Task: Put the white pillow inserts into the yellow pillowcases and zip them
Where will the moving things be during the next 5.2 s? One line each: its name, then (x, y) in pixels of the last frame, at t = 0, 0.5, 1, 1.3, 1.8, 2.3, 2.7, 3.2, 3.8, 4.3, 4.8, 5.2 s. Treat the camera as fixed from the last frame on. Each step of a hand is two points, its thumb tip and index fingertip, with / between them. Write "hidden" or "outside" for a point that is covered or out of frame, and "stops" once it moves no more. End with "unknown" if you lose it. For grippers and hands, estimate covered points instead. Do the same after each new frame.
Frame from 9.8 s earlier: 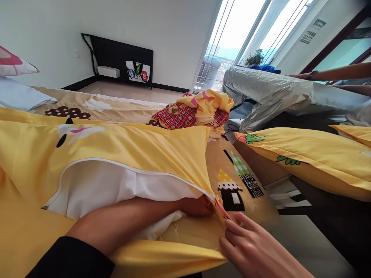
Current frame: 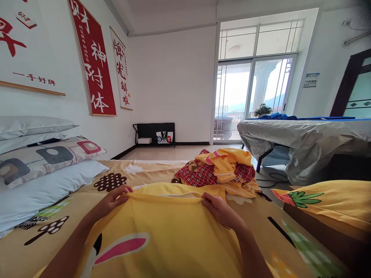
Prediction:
yellow rabbit-print pillowcase: (165, 233) (169, 232) (168, 235) (166, 232) (164, 237) (165, 236) (164, 236) (169, 240) (173, 243) (176, 250) stops
white pillow insert: (171, 196) (168, 199) (169, 201) (167, 199) (158, 209) (157, 208) (182, 206) (142, 206) (154, 203) (157, 203) (156, 205) (158, 206)
left hand: (129, 195)/(129, 199) (135, 201)/(133, 206) (137, 203)/(135, 205) (130, 194)/(130, 198) (123, 211)/(114, 220) (132, 211)/(125, 219) (177, 210)/(176, 204) (188, 212)/(180, 216) (204, 214)/(203, 206) (207, 219)/(209, 216) (211, 222)/(207, 224) (215, 213)/(217, 218)
right hand: (202, 200)/(204, 205) (205, 201)/(205, 210) (201, 197)/(198, 199) (200, 194)/(195, 194) (200, 205)/(208, 213) unknown

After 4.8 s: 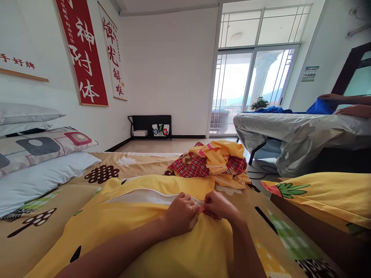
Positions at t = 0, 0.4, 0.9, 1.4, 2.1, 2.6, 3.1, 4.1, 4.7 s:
yellow rabbit-print pillowcase: (162, 243) (163, 242) (163, 243) (160, 246) (159, 252) (159, 250) (150, 237) (140, 226) (146, 230)
white pillow insert: (145, 197) (147, 198) (150, 199) (149, 199) (149, 200) (148, 199) (154, 198) (148, 205) (148, 205)
left hand: (198, 213)/(195, 215) (204, 205)/(206, 209) (209, 201)/(209, 204) (208, 202)/(208, 207) (208, 203)/(209, 200) (203, 206)/(206, 207) (107, 208)/(107, 209) (91, 217)/(92, 217) (97, 209)/(90, 219)
right hand: (207, 209)/(208, 210) (208, 204)/(209, 209) (209, 201)/(210, 204) (209, 200)/(211, 203) (211, 201)/(212, 203) (211, 200)/(212, 202) (203, 202)/(208, 207) (102, 215)/(99, 214) (99, 218)/(95, 224)

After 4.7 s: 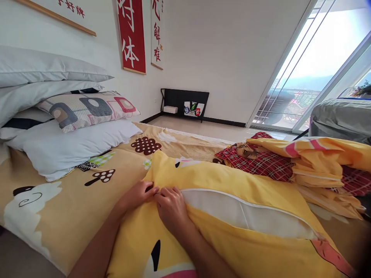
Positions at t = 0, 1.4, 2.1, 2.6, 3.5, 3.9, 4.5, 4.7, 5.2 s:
yellow rabbit-print pillowcase: (223, 236) (221, 237) (220, 236) (221, 236) (220, 237) (220, 237) (221, 239) (225, 240) (210, 240)
left hand: (158, 187)/(150, 195) (155, 184)/(150, 194) (156, 181)/(150, 192) (156, 184)/(150, 194) (157, 185)/(153, 196) (156, 184)/(151, 195) (149, 179)/(148, 190) stops
right hand: (161, 198)/(158, 203) (156, 195)/(155, 198) (158, 196)/(155, 201) (157, 193)/(157, 199) (159, 192)/(159, 203) (157, 194)/(157, 201) (170, 192)/(170, 199) (179, 194)/(179, 201) (210, 201)/(208, 206)

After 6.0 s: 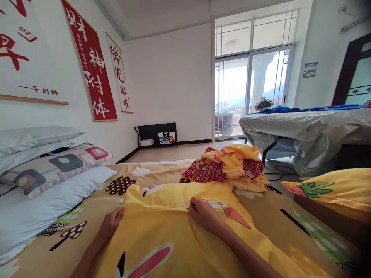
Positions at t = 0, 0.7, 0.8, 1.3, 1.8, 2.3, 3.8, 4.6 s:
yellow rabbit-print pillowcase: (177, 232) (180, 232) (181, 234) (182, 243) (181, 245) (179, 243) (178, 244) (174, 248)
left hand: (125, 209)/(123, 219) (124, 207)/(122, 215) (122, 208)/(120, 217) (135, 208)/(135, 208) (218, 205)/(218, 205) (221, 212)/(220, 213) (222, 218)/(222, 216) (129, 213)/(128, 203)
right hand: (193, 206)/(192, 211) (216, 202)/(215, 207) (221, 200)/(221, 206) (224, 201)/(225, 208) (223, 199)/(225, 204) (225, 205)/(227, 209) (230, 210)/(229, 204) (220, 200)/(217, 195)

